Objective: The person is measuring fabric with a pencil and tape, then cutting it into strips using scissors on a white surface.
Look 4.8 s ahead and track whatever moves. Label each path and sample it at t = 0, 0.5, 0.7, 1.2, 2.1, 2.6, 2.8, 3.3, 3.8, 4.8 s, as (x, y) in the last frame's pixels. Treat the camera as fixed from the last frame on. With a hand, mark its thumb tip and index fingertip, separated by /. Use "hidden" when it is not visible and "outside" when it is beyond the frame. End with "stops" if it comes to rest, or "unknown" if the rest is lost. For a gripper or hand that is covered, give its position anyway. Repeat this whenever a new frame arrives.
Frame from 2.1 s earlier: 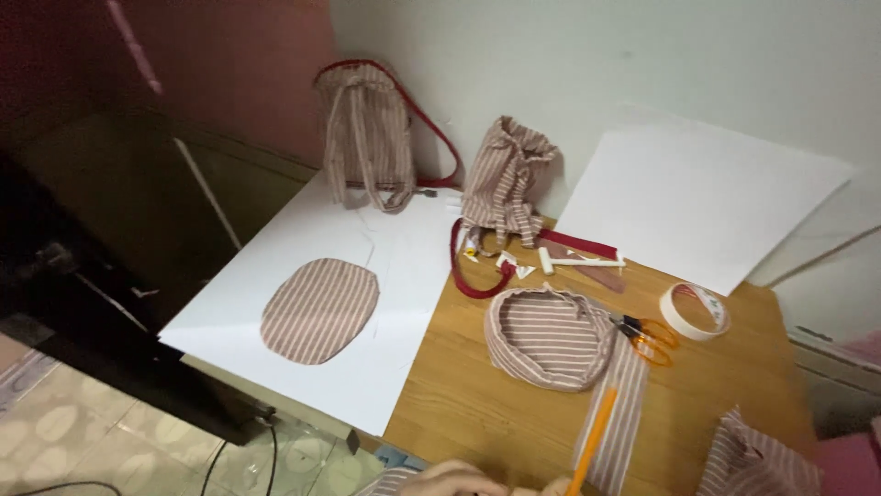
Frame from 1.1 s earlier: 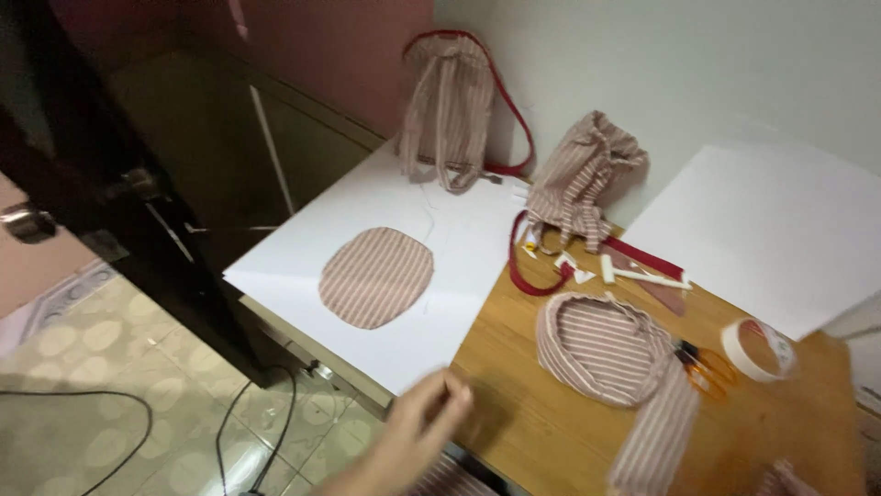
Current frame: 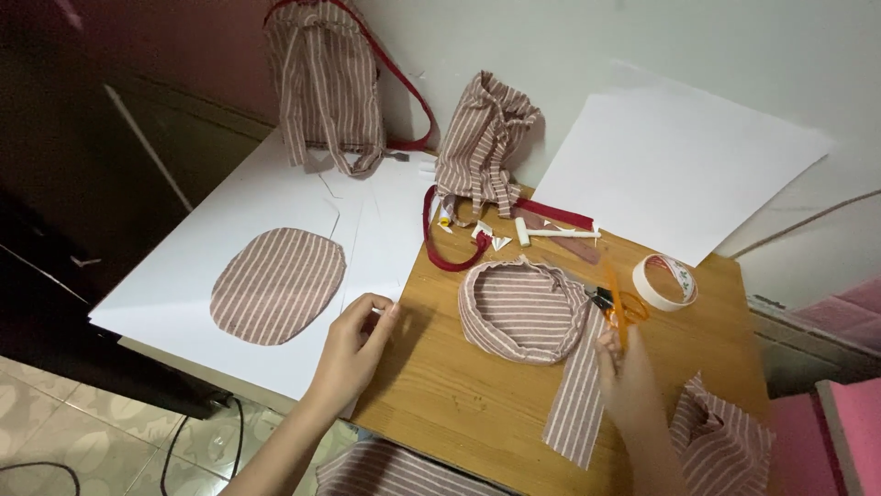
orange pencil: (615, 299) (607, 389) (597, 394) (573, 406) (561, 448) (550, 435) (548, 438) (483, 434) (546, 431) (581, 449)
left hand: (398, 308)/(401, 326) (469, 395)/(477, 388) (477, 411)/(486, 406) (463, 435)/(470, 426) (434, 444)/(429, 462) (436, 456)/(429, 477) (433, 456)/(433, 478) (440, 437)/(440, 450) (444, 457)/(451, 468) (457, 484)/(416, 495)
right hand: (601, 342)/(602, 350) (512, 427)/(557, 438) (496, 429)/(550, 440) (473, 447)/(528, 453) (439, 479)/(496, 480) (441, 469)/(495, 490) (440, 467)/(489, 493) (449, 448)/outside (457, 465)/(497, 486) outside

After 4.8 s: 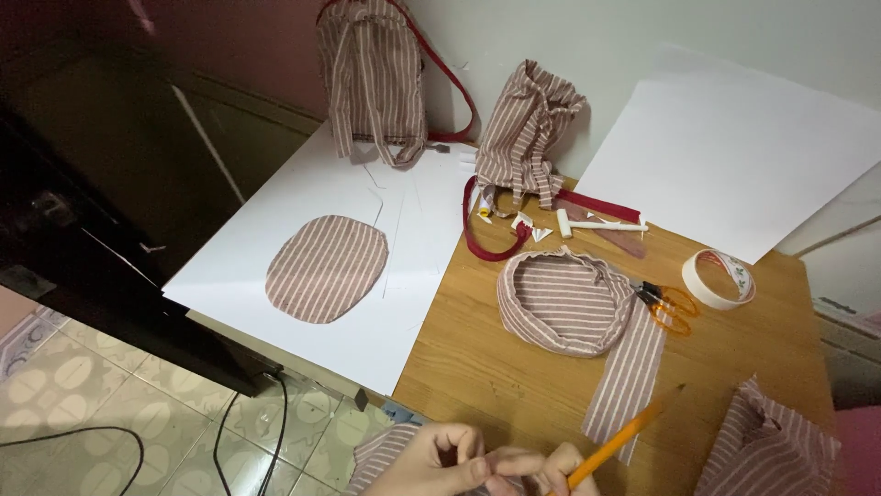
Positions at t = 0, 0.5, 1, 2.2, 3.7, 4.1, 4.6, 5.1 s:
orange pencil: (622, 437) (616, 439) (595, 438) (701, 418) (670, 410) (669, 412) (663, 410) (659, 409)
left hand: (494, 463)/(453, 471) (497, 462)/(482, 449) (484, 448)/(487, 434) (374, 375)/(388, 405) (390, 370)/(406, 365) (362, 334)/(376, 355) (423, 304)/(413, 272) (513, 371)/(516, 347)
right hand: (492, 477)/(547, 490) (506, 465)/(549, 480) (498, 450)/(532, 490) (638, 428)/(642, 452) (612, 409)/(623, 442) (612, 407)/(622, 449) (609, 410)/(618, 452) (608, 405)/(610, 440)

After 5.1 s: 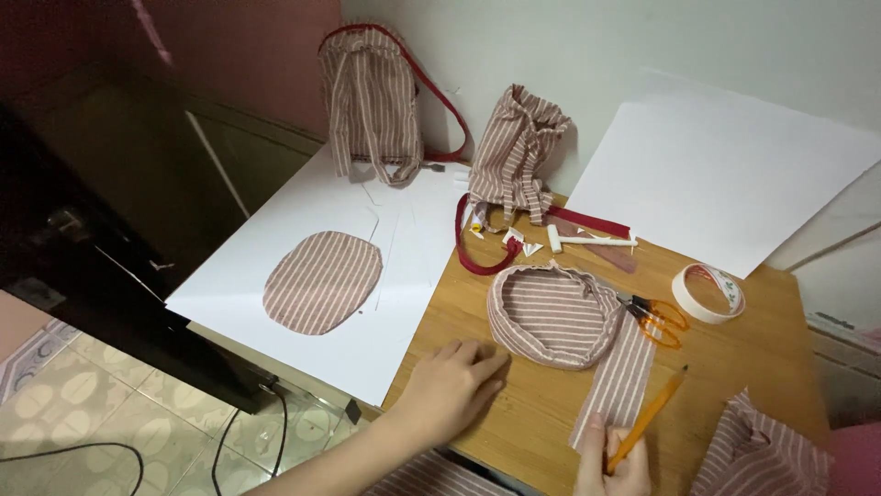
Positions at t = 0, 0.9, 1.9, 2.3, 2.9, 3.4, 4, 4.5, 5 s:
orange pencil: (646, 420) (638, 420) (632, 421) (642, 393) (660, 345) (675, 302) (643, 240) (661, 240) (677, 241)
red zipper with paper tag: (465, 260) (465, 260) (460, 216) (459, 213) (493, 237) (512, 245) (552, 262) (555, 258) (559, 253)
left hand: (501, 381)/(504, 358) (439, 323)/(440, 317) (506, 241)/(515, 225) (515, 241)/(513, 229) (514, 206)/(516, 202) (527, 219)/(532, 202) (559, 255)/(565, 233) (568, 263)/(580, 239) (566, 263)/(572, 242)

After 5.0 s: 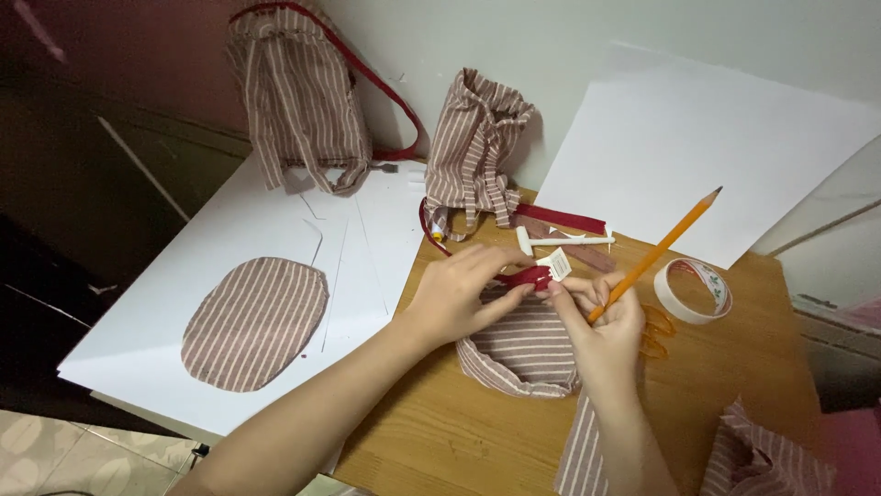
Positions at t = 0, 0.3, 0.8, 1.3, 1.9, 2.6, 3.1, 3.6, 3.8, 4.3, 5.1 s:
orange pencil: (654, 256) (658, 254) (634, 246) (660, 252) (657, 252) (733, 251) (680, 248) (598, 281) (580, 280) (616, 260) (632, 257)
red zipper with paper tag: (518, 280) (525, 275) (520, 270) (524, 271) (516, 281) (447, 227) (460, 247) (493, 270) (496, 272) (454, 256) (453, 255)
left hand: (526, 289)/(532, 264) (519, 281)/(532, 263) (510, 274)/(518, 278) (513, 278)/(531, 255) (528, 294)/(537, 260) (461, 223)/(455, 207) (487, 243)/(479, 230) (515, 271)/(510, 263) (519, 276)/(515, 258) (520, 287)/(523, 262) (522, 291)/(525, 270)
right hand: (553, 286)/(596, 300) (558, 283)/(600, 298) (557, 290)/(583, 302) (564, 292)/(602, 302) (558, 299)/(602, 302) (638, 268)/(657, 292) (590, 276)/(626, 295) (537, 303)/(560, 316) (528, 305)/(553, 321) (538, 295)/(569, 312) (538, 297)/(572, 300)

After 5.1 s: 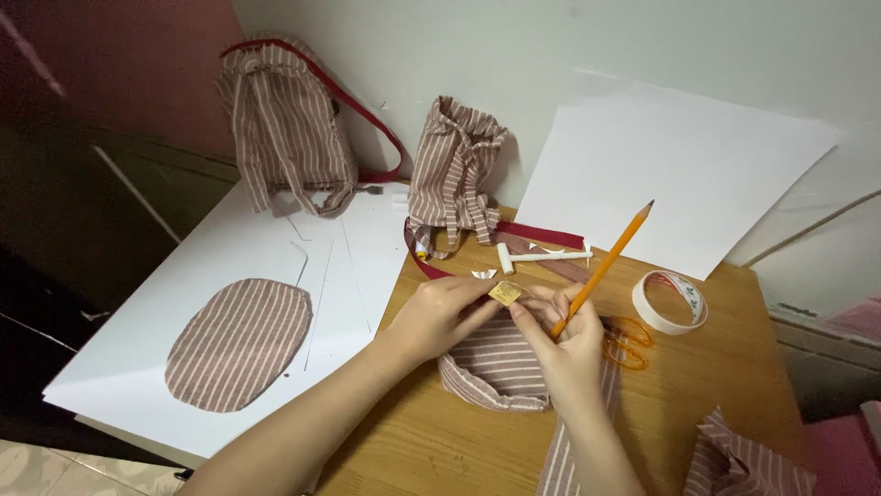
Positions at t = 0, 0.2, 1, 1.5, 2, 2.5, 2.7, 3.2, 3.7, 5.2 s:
orange pencil: (602, 270) (605, 270) (626, 269) (563, 278) (562, 275) (530, 288) (528, 286) (626, 259) (643, 257) (766, 292)
red zipper with paper tag: (432, 271) (434, 271) (486, 290) (489, 292) (492, 299) (494, 302) (496, 301) (512, 289) (514, 300) (538, 287)
striped drawstring pouch: (454, 168) (454, 168) (454, 168) (454, 168) (454, 168) (454, 168) (454, 168) (454, 168) (454, 168) (431, 169)
left hand: (499, 306)/(501, 285) (501, 310)/(505, 282) (500, 298)/(499, 290) (500, 298)/(496, 295) (503, 304)/(503, 295) (509, 309)/(506, 302) (510, 310)/(507, 305) (505, 297)/(505, 287) (492, 278)/(493, 273) (414, 134)/(416, 134)
right hand: (515, 311)/(547, 312) (516, 312)/(548, 313) (544, 300)/(562, 298) (506, 320)/(521, 305) (516, 319)/(526, 304) (518, 315)/(530, 315) (519, 311)/(533, 319) (538, 300)/(564, 297) (547, 314)/(591, 310) (645, 296)/(683, 312)

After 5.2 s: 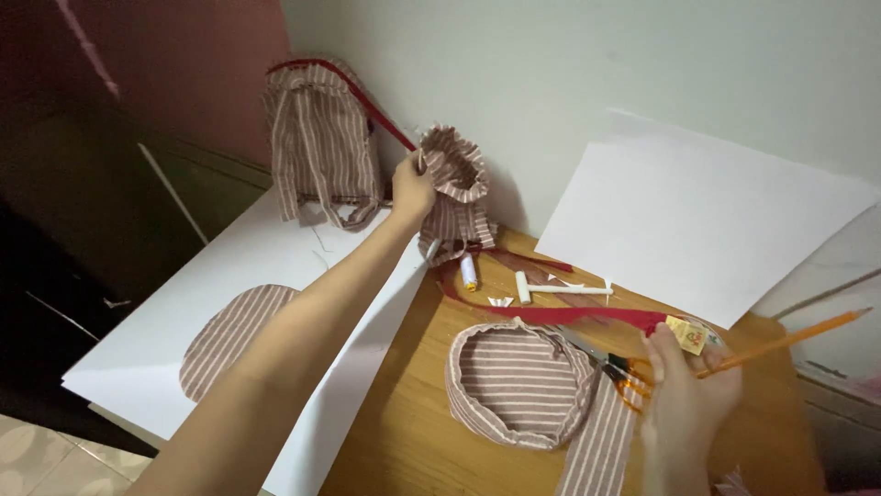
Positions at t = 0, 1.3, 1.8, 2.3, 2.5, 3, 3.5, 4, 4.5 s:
orange pencil: (785, 342) (635, 474) (629, 458) (607, 443) (612, 442) (591, 441) (678, 362) (547, 410) (544, 409)
red zipper with paper tag: (551, 314) (533, 321) stops
striped drawstring pouch: (454, 190) (417, 227) stops
round striped fabric basket: (523, 383) (513, 413) outside outside outside outside outside outside outside
flat oval striped fabric piece: (231, 335) (231, 335) (231, 335) (260, 351) (262, 362) (256, 358) (397, 438) (241, 359) (221, 372)
left hand: (441, 155)/(442, 155) (476, 446)/(486, 401) outside/(394, 491) (249, 373)/(202, 330) (241, 353)/(215, 349) (230, 331)/(219, 311) (378, 325)/(417, 307) (206, 321)/(209, 302) (410, 417)/(430, 389)
right hand: (658, 333)/(697, 353) outside outside outside outside outside (605, 458)/(595, 477) (487, 470)/(523, 450) (497, 461)/(510, 469)

